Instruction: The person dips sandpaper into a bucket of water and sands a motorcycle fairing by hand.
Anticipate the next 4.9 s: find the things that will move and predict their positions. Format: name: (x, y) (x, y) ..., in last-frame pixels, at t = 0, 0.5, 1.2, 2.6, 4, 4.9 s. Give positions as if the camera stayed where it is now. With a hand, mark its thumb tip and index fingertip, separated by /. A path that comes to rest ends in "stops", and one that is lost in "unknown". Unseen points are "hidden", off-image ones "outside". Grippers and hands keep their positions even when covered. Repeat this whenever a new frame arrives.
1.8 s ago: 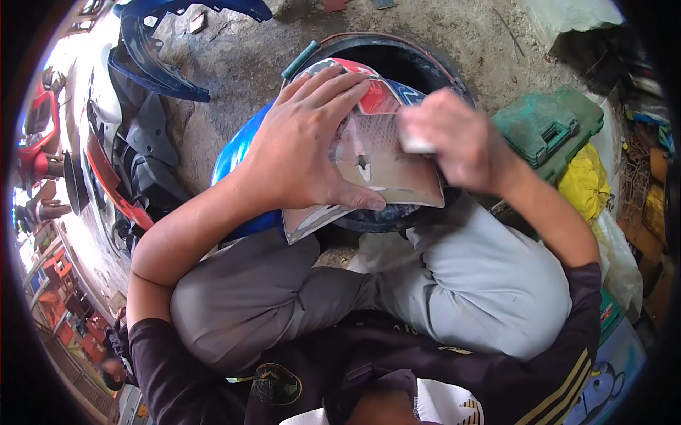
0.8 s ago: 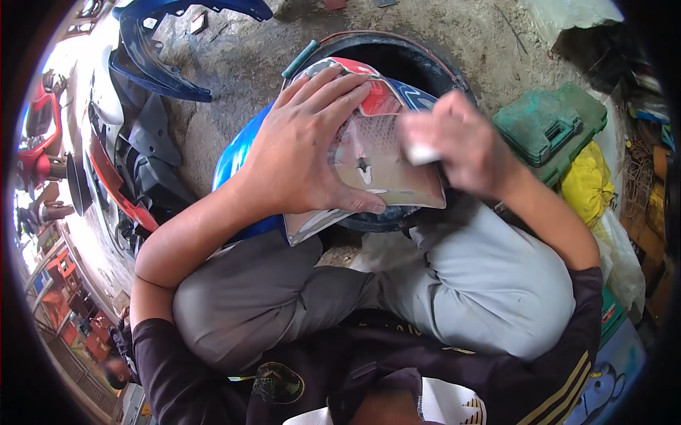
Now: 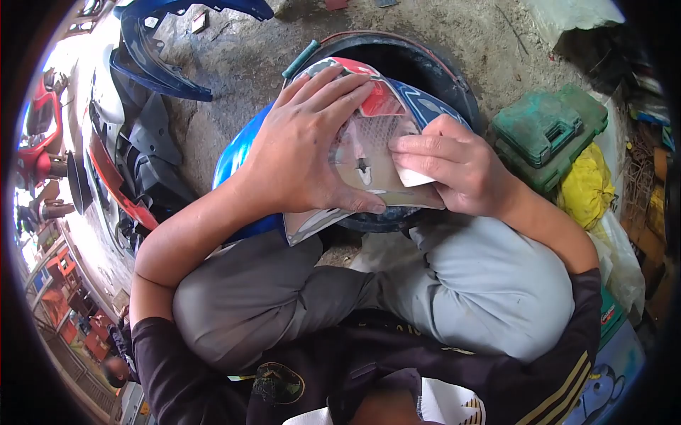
folded piece of sandpaper: (412, 172) (424, 135) (418, 178) (426, 137) (423, 168) (433, 144)
right hand: (425, 164)/(409, 154) (422, 167)/(407, 156) (427, 164)/(412, 152) (431, 150)/(414, 138) (442, 146)/(421, 134) (442, 151)/(421, 143)

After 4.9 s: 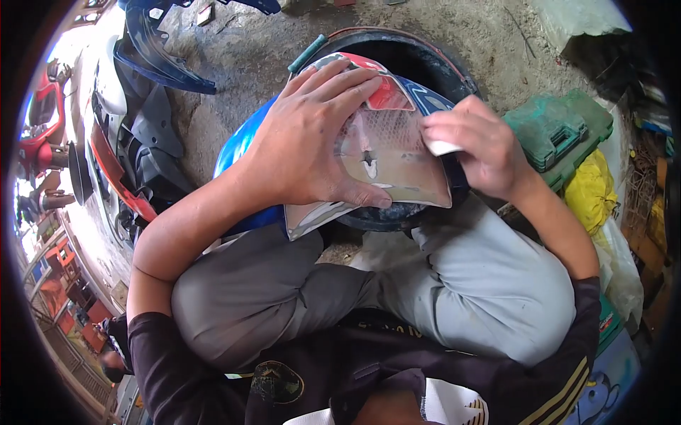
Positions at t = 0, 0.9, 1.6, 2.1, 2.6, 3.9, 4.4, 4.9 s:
blue motorcycle fairing with sanded visor and red stickers: (355, 143) (357, 145) (357, 145) (358, 145) (358, 146) (364, 146) (369, 187) (387, 208)
folded piece of sandpaper: (441, 145) (434, 167) (438, 130) (435, 127) (443, 156) (438, 125) (641, 185) (534, 218)
right hand: (449, 152)/(429, 142) (447, 155)/(431, 147) (447, 136)/(427, 123) (444, 133)/(422, 120) (445, 147)/(426, 133) (436, 130)/(427, 118) (623, 192)/(624, 161) (518, 223)/(519, 199)

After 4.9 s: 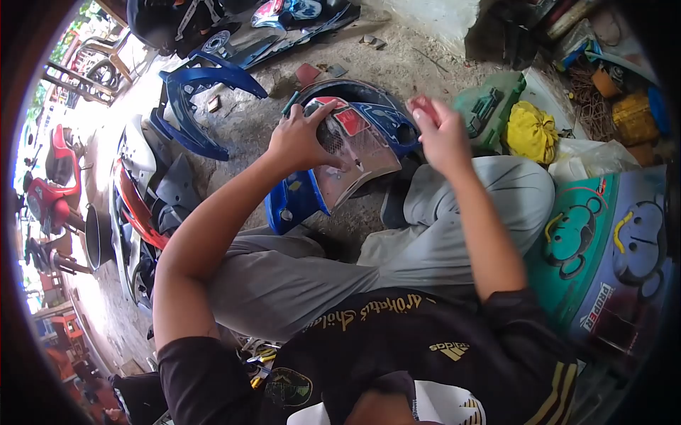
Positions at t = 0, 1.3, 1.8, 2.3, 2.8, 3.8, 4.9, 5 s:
blue motorcycle fairing with sanded visor and red stickers: (346, 149) (358, 172) (361, 176) (357, 174) stops
folded piece of sandpaper: (422, 107) (396, 110) (378, 127) (364, 156) (364, 156) (363, 151) (363, 142) (360, 154)
left hand: (340, 168)/(334, 102) (353, 184)/(299, 135) (356, 176)/(339, 148) (363, 187)/(349, 145) stops
right hand: (412, 112)/(409, 106) (390, 114)/(383, 108) (382, 131)/(374, 127) (375, 155)/(362, 150) (374, 153)/(362, 149) stops

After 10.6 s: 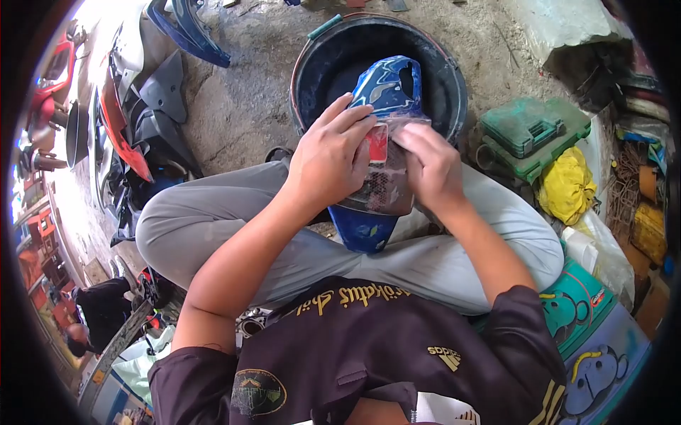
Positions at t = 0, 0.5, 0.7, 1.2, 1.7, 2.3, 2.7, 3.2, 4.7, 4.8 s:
folded piece of sandpaper: (400, 134) (396, 136) (416, 122) (413, 127) (411, 124) (387, 130) (423, 115) (427, 119) (402, 123) (426, 115)
right hand: (416, 141)/(406, 130) (410, 142)/(403, 132) (417, 133)/(410, 122) (418, 139)/(411, 128) (414, 136)/(406, 126) (410, 135)/(400, 123) (419, 128)/(409, 117) (428, 128)/(420, 120) (419, 127)/(416, 123) (425, 124)/(422, 120)

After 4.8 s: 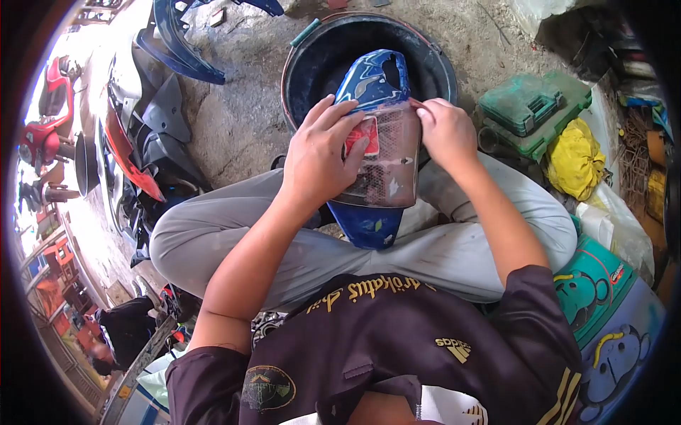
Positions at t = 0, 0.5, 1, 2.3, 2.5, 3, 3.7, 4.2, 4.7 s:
blue motorcycle fairing with sanded visor and red stickers: (373, 155) (370, 157) (356, 162) (347, 163) (353, 172) (370, 147) (385, 145) (385, 142) (390, 141)
folded piece of sandpaper: (415, 104) (409, 108) (408, 115) (432, 114) (456, 111) (455, 102) (420, 109) (412, 131) (414, 132)
left hand: (360, 141)/(361, 115) (351, 165)/(344, 120) (343, 146)/(336, 89) (307, 119)/(299, 85) (298, 115)/(287, 70) (355, 118)/(331, 64) (385, 140)/(383, 82) (387, 145)/(384, 86) (388, 144)/(388, 77)
right hand: (415, 113)/(412, 109) (414, 117)/(409, 103) (416, 121)/(408, 112) (431, 99)/(426, 87) (455, 93)/(450, 78) (452, 93)/(446, 80) (431, 130)/(417, 115) (429, 130)/(419, 120) (431, 129)/(421, 120)

